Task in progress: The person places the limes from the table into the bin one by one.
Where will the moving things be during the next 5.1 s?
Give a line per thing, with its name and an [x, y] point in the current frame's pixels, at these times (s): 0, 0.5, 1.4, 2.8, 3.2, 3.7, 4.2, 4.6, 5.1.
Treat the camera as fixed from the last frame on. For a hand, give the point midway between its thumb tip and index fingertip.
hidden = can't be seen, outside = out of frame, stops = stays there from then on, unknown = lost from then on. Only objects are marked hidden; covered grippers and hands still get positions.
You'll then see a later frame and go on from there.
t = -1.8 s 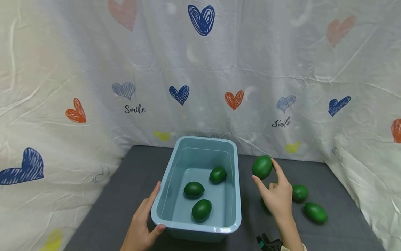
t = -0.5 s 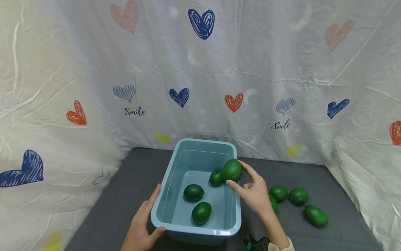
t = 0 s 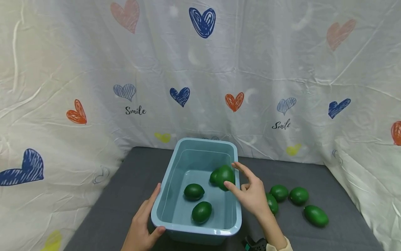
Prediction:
green lime: [226, 177] [213, 187] stops
green lime: [271, 204] [271, 204] [271, 204] [270, 204] [269, 204] [268, 204] [268, 199] [268, 193] [264, 183]
right hand: [217, 170] [224, 168] [256, 177] [256, 197] [254, 200] [254, 200] [254, 196] [253, 190] [251, 180]

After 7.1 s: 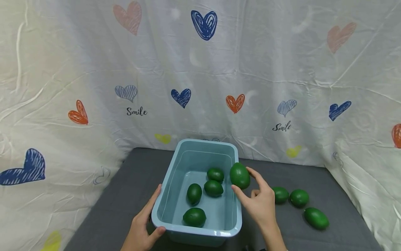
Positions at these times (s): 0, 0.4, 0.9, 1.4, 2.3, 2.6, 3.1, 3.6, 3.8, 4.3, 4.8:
green lime: [240, 176] [233, 178] [229, 179] [217, 203] stops
right hand: [225, 175] [219, 176] [216, 177] [220, 174] [248, 174] [255, 176] [263, 182] [265, 188] stops

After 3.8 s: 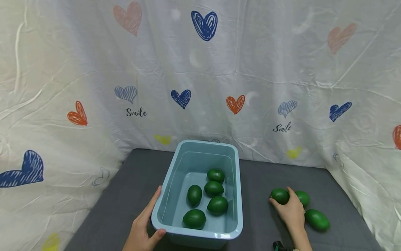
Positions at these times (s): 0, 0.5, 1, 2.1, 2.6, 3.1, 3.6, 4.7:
green lime: [280, 196] [280, 196] [280, 194] [283, 181] [276, 185] [260, 188] [243, 187] [226, 193]
right hand: [265, 190] [263, 190] [264, 189] [265, 175] [257, 179] [242, 182] [227, 182] [214, 185]

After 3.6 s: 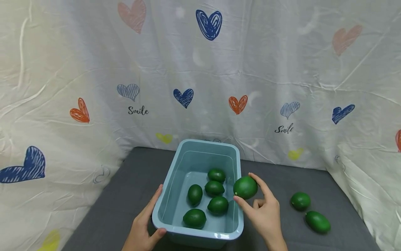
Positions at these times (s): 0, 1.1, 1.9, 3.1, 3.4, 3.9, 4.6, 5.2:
green lime: [245, 188] [227, 193] [210, 224] stops
right hand: [228, 183] [215, 185] [222, 183] [255, 195] [267, 199] [293, 210] [304, 220] [303, 217]

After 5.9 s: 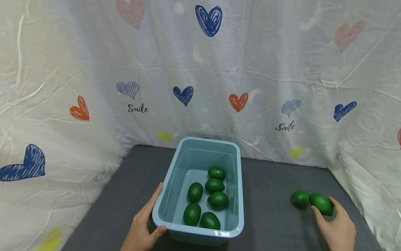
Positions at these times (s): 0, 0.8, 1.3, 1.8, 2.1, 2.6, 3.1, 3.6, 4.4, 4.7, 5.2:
green lime: [321, 204] [290, 189] [280, 188] [269, 188] [262, 187] [250, 184] [238, 183] [231, 184] [204, 211] stops
right hand: [306, 200] [275, 185] [265, 185] [254, 185] [247, 184] [236, 182] [225, 180] [219, 180] [233, 179] [243, 180] [255, 185]

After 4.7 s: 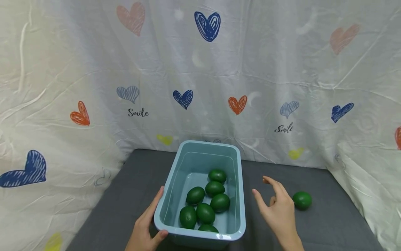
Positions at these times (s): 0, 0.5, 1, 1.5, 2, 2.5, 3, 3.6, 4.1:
green lime: [302, 200] [302, 200] [302, 200] [302, 200] [302, 200] [301, 200] [302, 200] [304, 201] [307, 191]
right hand: [244, 182] [256, 186] [264, 191] [275, 194] [281, 196] [286, 194] [286, 193] [289, 196] [291, 188]

